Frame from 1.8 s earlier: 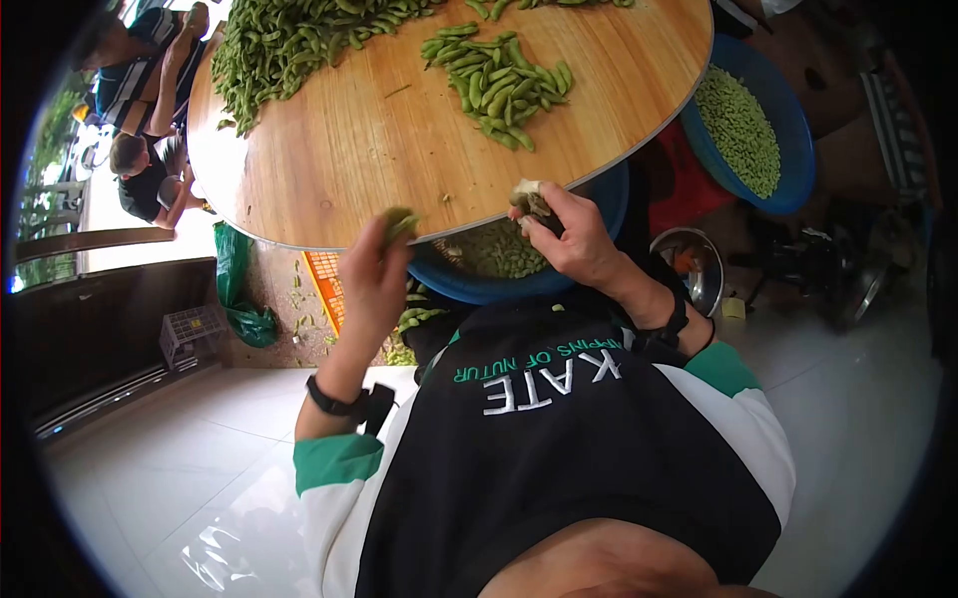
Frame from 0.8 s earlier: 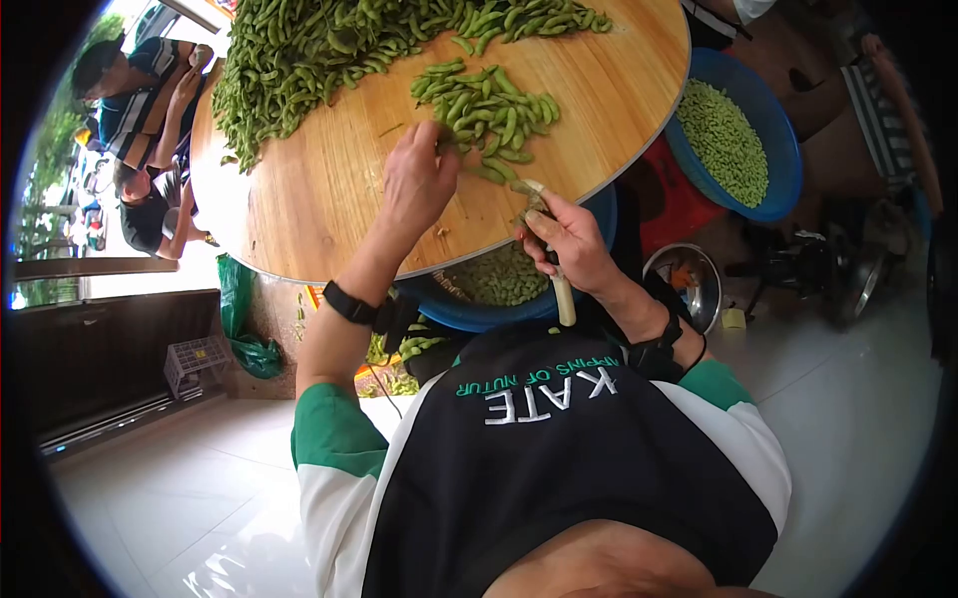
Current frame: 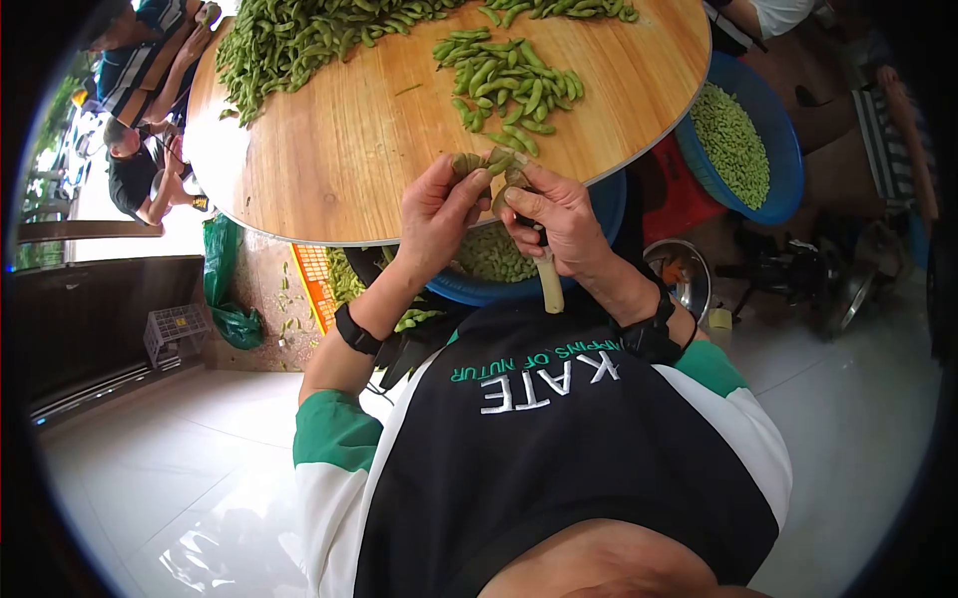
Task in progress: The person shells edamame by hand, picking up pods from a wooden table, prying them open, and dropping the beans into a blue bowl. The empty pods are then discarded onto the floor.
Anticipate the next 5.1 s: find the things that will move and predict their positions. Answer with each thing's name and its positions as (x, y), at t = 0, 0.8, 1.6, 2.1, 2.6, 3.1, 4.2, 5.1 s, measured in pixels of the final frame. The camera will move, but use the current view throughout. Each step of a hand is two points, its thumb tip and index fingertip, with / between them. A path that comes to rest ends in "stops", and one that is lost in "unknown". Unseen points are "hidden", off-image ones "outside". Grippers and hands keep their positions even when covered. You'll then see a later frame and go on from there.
small knife with cream handle: (545, 262) (566, 276) (575, 262) (571, 251) (567, 251) (558, 260) (551, 267) (554, 235)
green edamame pod: (493, 169) (513, 180) (516, 194) hidden hidden hidden hidden hidden
green edamame pod: hidden hidden hidden (504, 138) (515, 168) (508, 169) (511, 160) (429, 269)
left hand: (480, 169)/(487, 166) (508, 192)/(494, 196) (510, 207)/(499, 192) (486, 153)/(501, 132) (503, 173)/(502, 188) (495, 179)/(499, 187) (500, 177)/(492, 179) (411, 279)/(416, 267)
right hand: (516, 190)/(492, 161) (542, 202)/(522, 188) (536, 221)/(512, 185) (547, 193)/(526, 176) (546, 182)/(514, 158) (535, 194)/(502, 163) (535, 186)/(508, 165) (532, 235)/(529, 220)

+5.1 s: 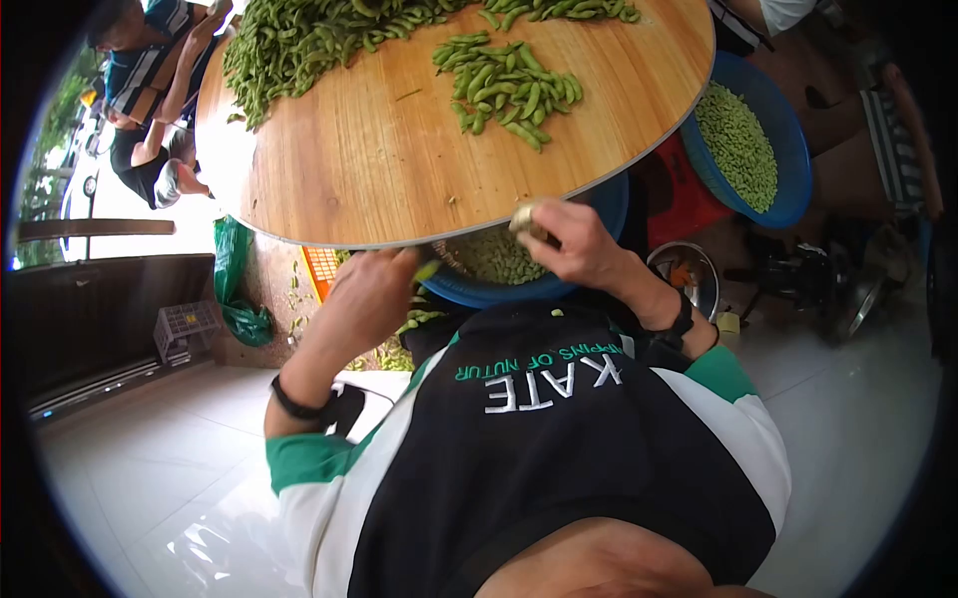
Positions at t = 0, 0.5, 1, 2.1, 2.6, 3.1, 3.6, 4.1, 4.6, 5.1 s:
small knife with cream handle: (548, 239) (587, 254) (562, 266) (557, 274) (559, 274) (560, 251) (535, 219) (569, 253) (564, 255) (558, 260)
green edamame pod: hidden (520, 125) (520, 169) (505, 184) (511, 176) (510, 190) (497, 221) (409, 273) hidden hidden
green edamame pod: hidden hidden hidden hidden hidden hidden hidden hidden (478, 110) (481, 159)
left hand: (408, 281)/(413, 270) (510, 141)/(514, 120) (505, 192)/(497, 184) (489, 198)/(493, 191) (497, 191)/(495, 190) (493, 205)/(495, 211) (496, 239)/(488, 237) (387, 269)/(392, 261) (485, 120)/(471, 114) (479, 168)/(475, 155)
right hand: (526, 239)/(522, 225) (558, 215)/(546, 197) (544, 190)/(517, 181) (527, 201)/(500, 186) (535, 197)/(503, 177) (519, 204)/(518, 175) (518, 207)/(514, 191) (526, 219)/(528, 209) (545, 200)/(526, 188) (534, 201)/(515, 189)

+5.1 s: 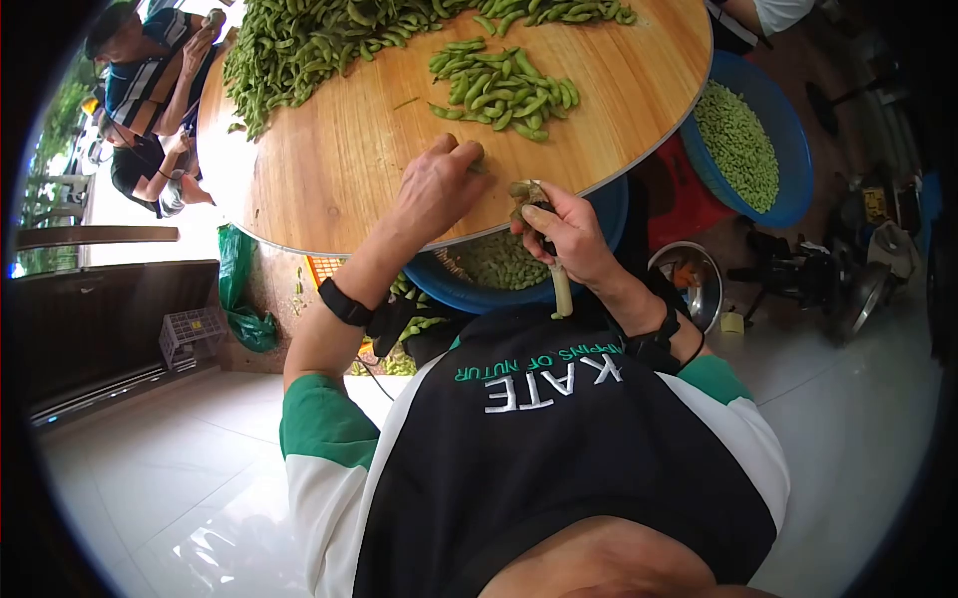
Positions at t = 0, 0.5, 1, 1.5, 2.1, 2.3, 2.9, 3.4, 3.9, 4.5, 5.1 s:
green edamame pod: (477, 167) (499, 185) (499, 189) (510, 203) (519, 229) (517, 231) hidden hidden hidden hidden hidden
green edamame pod: hidden hidden hidden hidden hidden hidden hidden (463, 100) (497, 164) (488, 180) (500, 173)
left hand: (476, 176)/(472, 164) (486, 184)/(487, 179) (491, 197)/(494, 193) (499, 203)/(504, 203) (510, 222)/(517, 221) (503, 229)/(510, 225) (455, 159)/(461, 143) (471, 103)/(464, 92) (479, 176)/(487, 175) (465, 185)/(477, 180) (490, 195)/(484, 182)
right hand: (531, 209)/(512, 197) (514, 212)/(496, 193) (513, 217)/(496, 197) (532, 227)/(507, 202) (526, 248)/(528, 222) (529, 253)/(536, 228) (529, 228)/(520, 213) (554, 194)/(533, 174) (522, 190)/(490, 174) (513, 197)/(485, 185) (522, 192)/(503, 184)

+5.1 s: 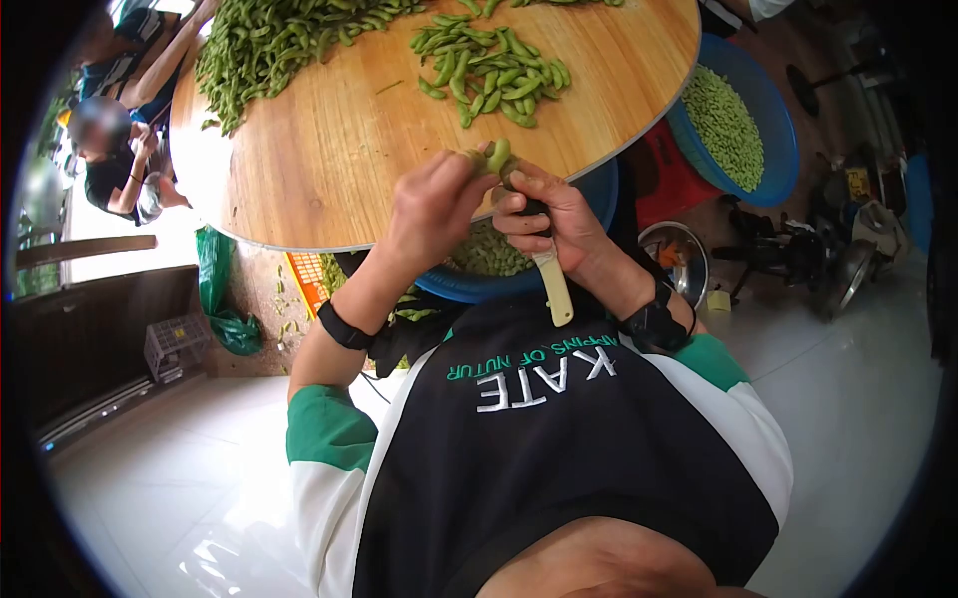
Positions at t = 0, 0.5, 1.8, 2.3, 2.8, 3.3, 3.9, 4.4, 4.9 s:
small knife with cream handle: (546, 262) (572, 263) (588, 251) (575, 239) (560, 225) (527, 239) (526, 256) (533, 260) (519, 245)
green edamame pod: (497, 155) (510, 181) (521, 224) hidden hidden hidden hidden hidden hidden
green edamame pod: (431, 90) (431, 90) (431, 90) (431, 90) (423, 98) (462, 153) (464, 181) (475, 155) (473, 136)
left hand: (486, 178)/(479, 165) (493, 192)/(499, 193) (528, 249)/(522, 236) (368, 243)/(371, 231) (410, 95)/(414, 78) (454, 172)/(453, 169) (442, 187)/(448, 179) (460, 178)/(457, 175) (463, 141)/(468, 147)
right hand: (521, 174)/(500, 166) (524, 206)/(508, 195) (540, 244)/(549, 225) (512, 253)/(513, 236) (533, 177)/(505, 158) (488, 176)/(459, 164) (494, 197)/(453, 182) (505, 172)/(472, 157) (498, 160)/(472, 139)

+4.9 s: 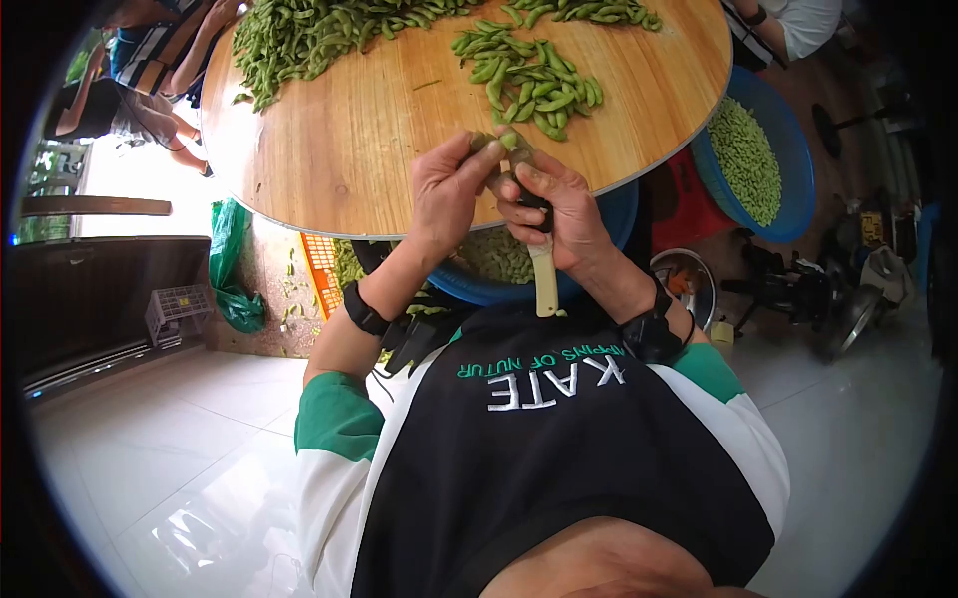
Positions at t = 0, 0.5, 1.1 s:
small knife with cream handle: (540, 251) (555, 241) (568, 240)
green edamame pod: (506, 142) (511, 164) (520, 189)
left hand: (497, 145)/(501, 151) (504, 172)/(497, 173) (502, 186)/(503, 192)
right hand: (530, 167)/(506, 144) (528, 178)/(511, 161) (536, 190)/(526, 179)

